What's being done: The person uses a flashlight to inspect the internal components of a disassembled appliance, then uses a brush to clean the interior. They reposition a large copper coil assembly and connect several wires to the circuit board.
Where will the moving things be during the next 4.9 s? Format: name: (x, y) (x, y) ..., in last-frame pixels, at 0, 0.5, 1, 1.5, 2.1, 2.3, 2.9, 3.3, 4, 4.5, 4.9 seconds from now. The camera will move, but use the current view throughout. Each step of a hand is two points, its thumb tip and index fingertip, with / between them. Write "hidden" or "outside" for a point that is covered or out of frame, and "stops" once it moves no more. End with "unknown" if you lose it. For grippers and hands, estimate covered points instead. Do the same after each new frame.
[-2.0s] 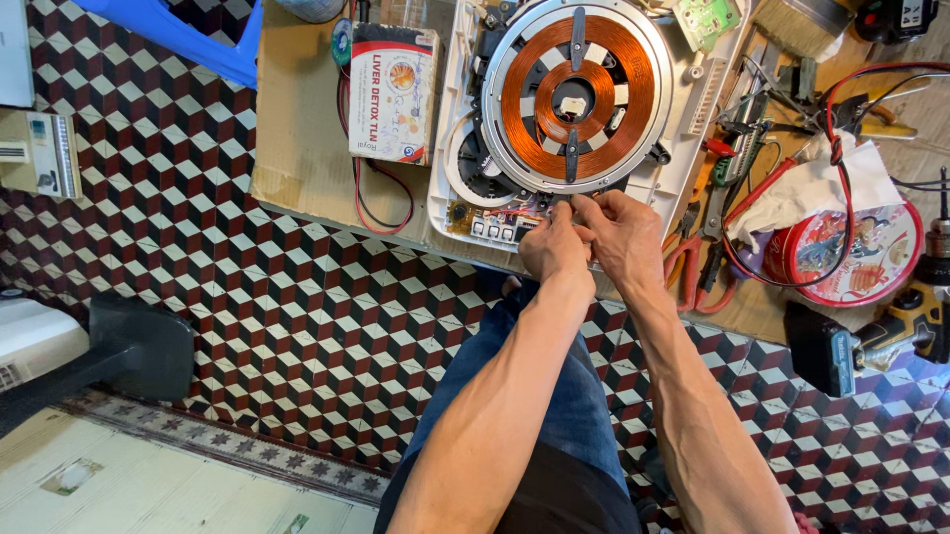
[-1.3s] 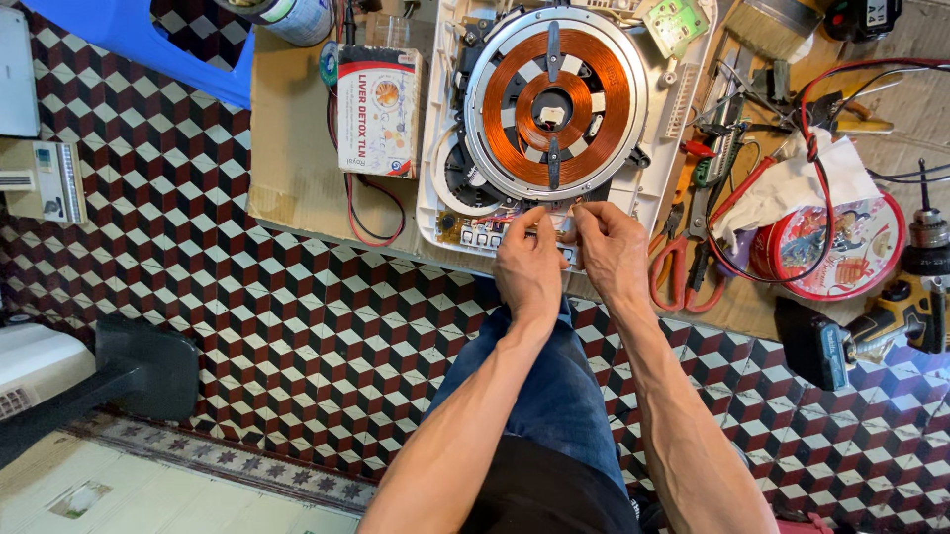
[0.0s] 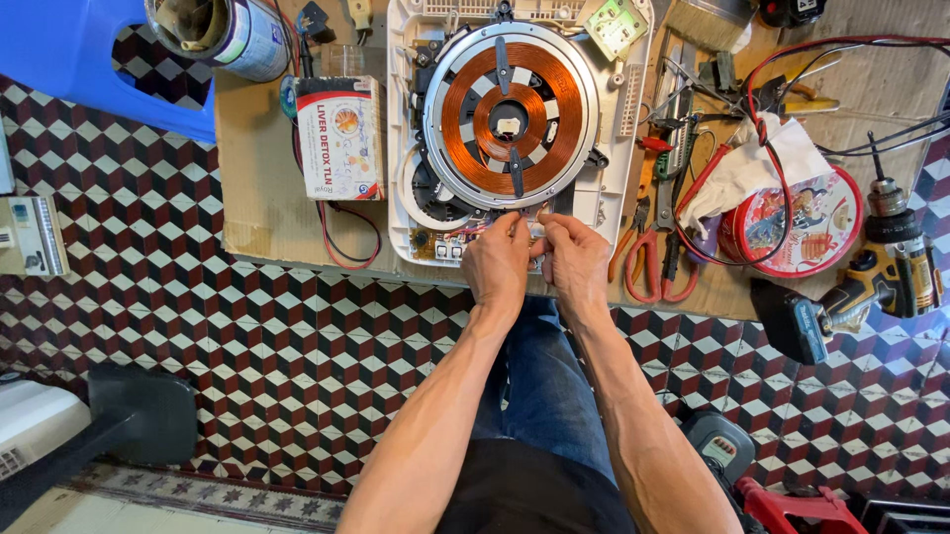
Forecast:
thin red wire with small connector: (530, 218) (530, 219) (529, 221) (526, 219) (523, 216) (522, 217) (523, 218) (521, 217) (513, 224) (513, 228) (502, 228)
left hand: (524, 217)/(521, 217) (520, 226)/(515, 223) (527, 231)/(521, 226) (522, 225)/(514, 227) (522, 225)/(520, 230) (524, 225)/(522, 229) (519, 223)/(519, 222) (520, 227)/(516, 220) (452, 294)/(442, 273) (462, 281)/(453, 261) (481, 240)/(478, 229)
right hand: (550, 223)/(537, 218) (548, 222)/(536, 216) (541, 228)/(529, 220) (539, 225)/(529, 219) (530, 216)/(531, 216) (530, 216)/(535, 215) (530, 223)/(532, 214) (528, 222)/(537, 218) (520, 226)/(536, 225) (527, 231)/(543, 223) (525, 226)/(518, 234)

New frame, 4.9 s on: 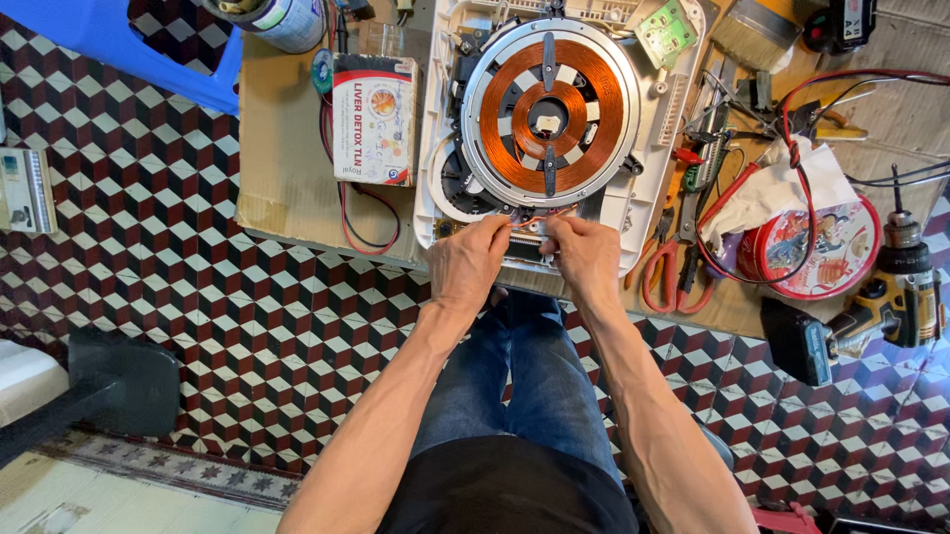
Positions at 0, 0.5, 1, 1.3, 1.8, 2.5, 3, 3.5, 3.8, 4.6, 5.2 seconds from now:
thin red wire with small connector: (530, 221) (524, 219) (508, 217) (508, 218) (525, 220) (534, 215) (534, 205) stops
left hand: (507, 232)/(505, 220) (497, 238)/(495, 218) (464, 200)/(468, 198) (462, 201)/(462, 191) (489, 203)/(496, 197) (519, 209)/(521, 209) (432, 121)/(433, 109) (520, 201)/(527, 165) (528, 205)/(534, 177) (504, 217)/(509, 211) (508, 218)/(509, 210)
right hand: (553, 221)/(543, 229) (552, 217)/(545, 220) (552, 216)/(544, 219) (552, 216)/(543, 218) (552, 215)/(543, 218) (551, 214)/(541, 216) (558, 206)/(547, 213) (563, 210)/(552, 203) (560, 214)/(548, 208) (572, 209)/(561, 210) (570, 204)/(557, 204)

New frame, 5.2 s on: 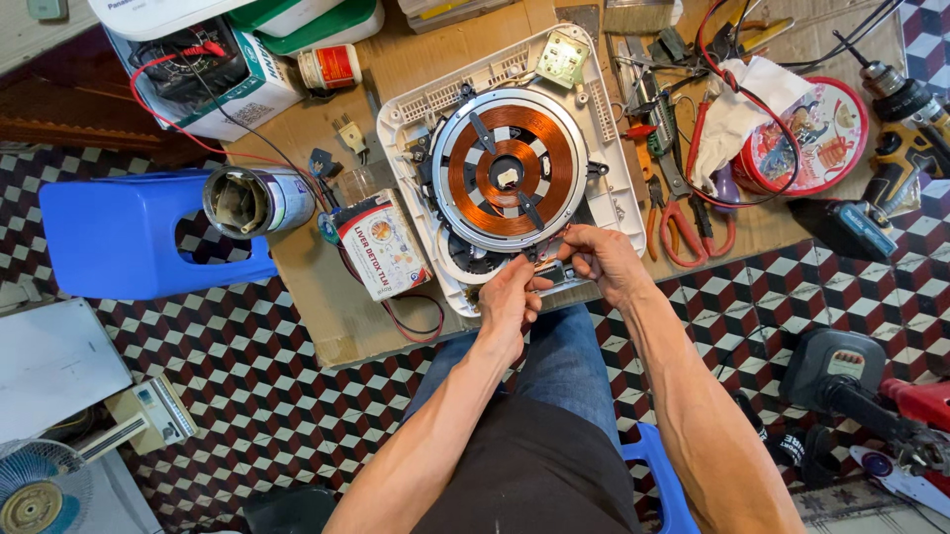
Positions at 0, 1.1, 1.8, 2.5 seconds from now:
right hand: (572, 233)/(561, 237) (548, 248)/(547, 253) (543, 248)/(542, 250) (546, 251)/(551, 251)

